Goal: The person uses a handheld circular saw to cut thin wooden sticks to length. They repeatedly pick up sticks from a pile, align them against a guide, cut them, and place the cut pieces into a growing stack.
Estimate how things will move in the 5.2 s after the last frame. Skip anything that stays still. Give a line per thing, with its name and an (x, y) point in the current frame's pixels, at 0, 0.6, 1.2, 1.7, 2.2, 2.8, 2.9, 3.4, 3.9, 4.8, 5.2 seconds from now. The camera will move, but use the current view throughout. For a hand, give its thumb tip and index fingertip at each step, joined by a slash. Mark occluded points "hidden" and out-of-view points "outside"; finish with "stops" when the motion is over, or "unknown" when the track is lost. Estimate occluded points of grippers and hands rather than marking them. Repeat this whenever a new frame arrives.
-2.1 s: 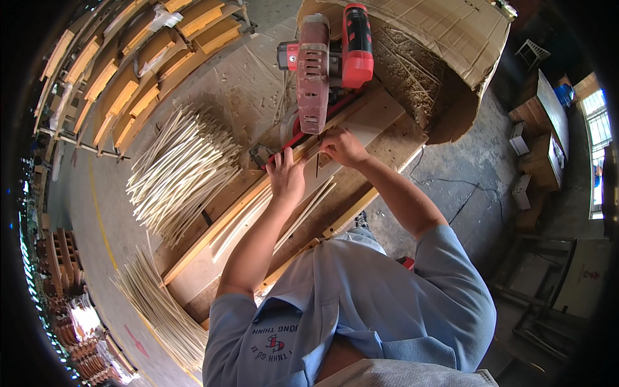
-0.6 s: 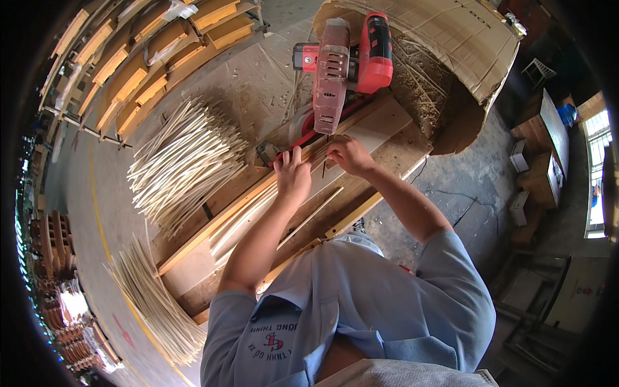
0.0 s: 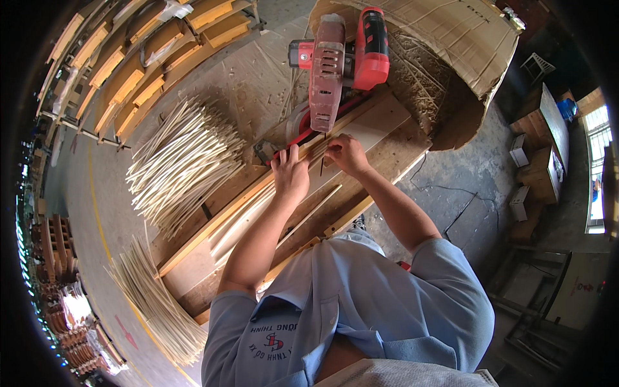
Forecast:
right hand: (324, 152)/(329, 145) (324, 154)/(331, 149) (323, 155)/(330, 149) (324, 153)/(330, 149) (324, 154)/(331, 150) (324, 154)/(331, 150) (324, 155)/(331, 151) (324, 155)/(328, 148) (335, 173)/(335, 166) (326, 157)/(326, 155) (327, 169)/(325, 158)

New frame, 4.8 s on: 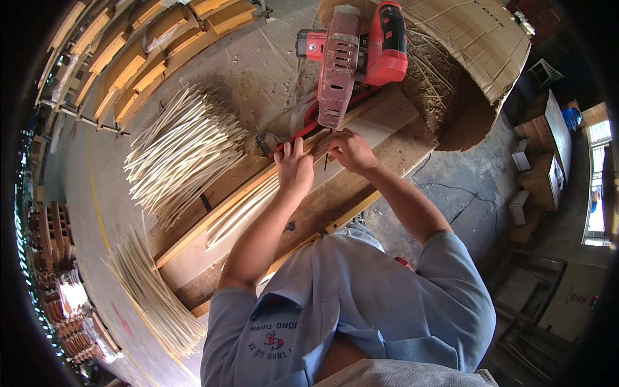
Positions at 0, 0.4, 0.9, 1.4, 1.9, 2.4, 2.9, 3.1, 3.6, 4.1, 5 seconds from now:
red miter saw: (353, 60) (353, 60) (353, 60) (353, 60) (353, 60) (353, 60) (353, 60) (353, 60) (345, 65) (341, 65) (344, 95)
left hand: (307, 163)/(307, 164) (306, 161)/(312, 150) (308, 161)/(314, 148) (312, 163)/(313, 150) (312, 164)/(313, 153) stops
right hand: (330, 151)/(331, 149) (331, 164)/(330, 152) (332, 165)/(331, 151) (331, 166)/(332, 154) (330, 161)/(330, 148) (331, 164)/(330, 148) (330, 164)/(330, 147) (359, 137)/(360, 125) (355, 22)/(358, 18) (367, 11)/(361, 9) (362, 115)/(363, 98)

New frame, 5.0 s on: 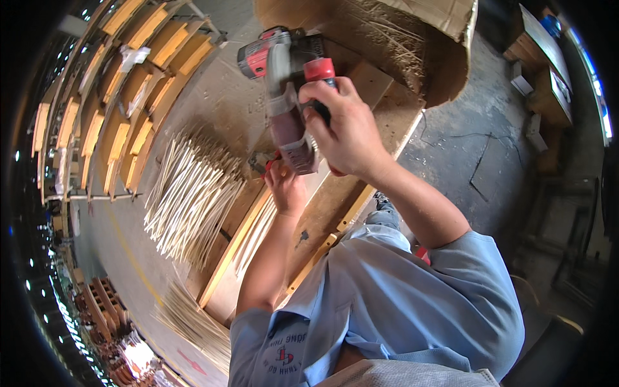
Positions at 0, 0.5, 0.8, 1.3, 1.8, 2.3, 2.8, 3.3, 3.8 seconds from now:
red miter saw: (293, 100) (298, 87) (297, 86) (296, 88) (301, 91) (298, 96) (288, 81) (291, 65) (291, 65)
right hand: (312, 114)/(306, 97) (315, 131)/(300, 112) (317, 131)/(302, 114) (322, 141)/(306, 122) (325, 149)/(308, 131) (328, 159)/(312, 141) (302, 77)/(303, 48) (354, 91)/(350, 88) (331, 126)/(338, 107)

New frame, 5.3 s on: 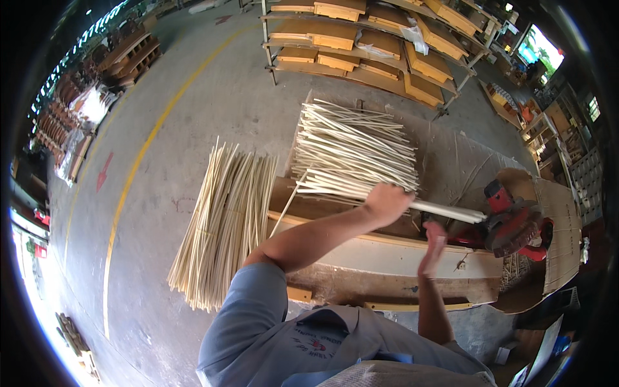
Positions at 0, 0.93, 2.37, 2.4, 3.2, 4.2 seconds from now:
bundle of thin wooden sticks: (392, 198) (356, 125) hidden hidden hidden hidden
left hand: (404, 206)/(404, 196) (379, 131)/(359, 129) (371, 124)/(367, 125) (371, 125)/(367, 125) (364, 118)/(354, 120) (363, 137)/(360, 129)
right hand: (436, 234)/(432, 225) (391, 251)/(396, 248) (392, 256)/(396, 254) (390, 256)/(395, 254) (384, 250)/(392, 247) (389, 239)/(395, 237)

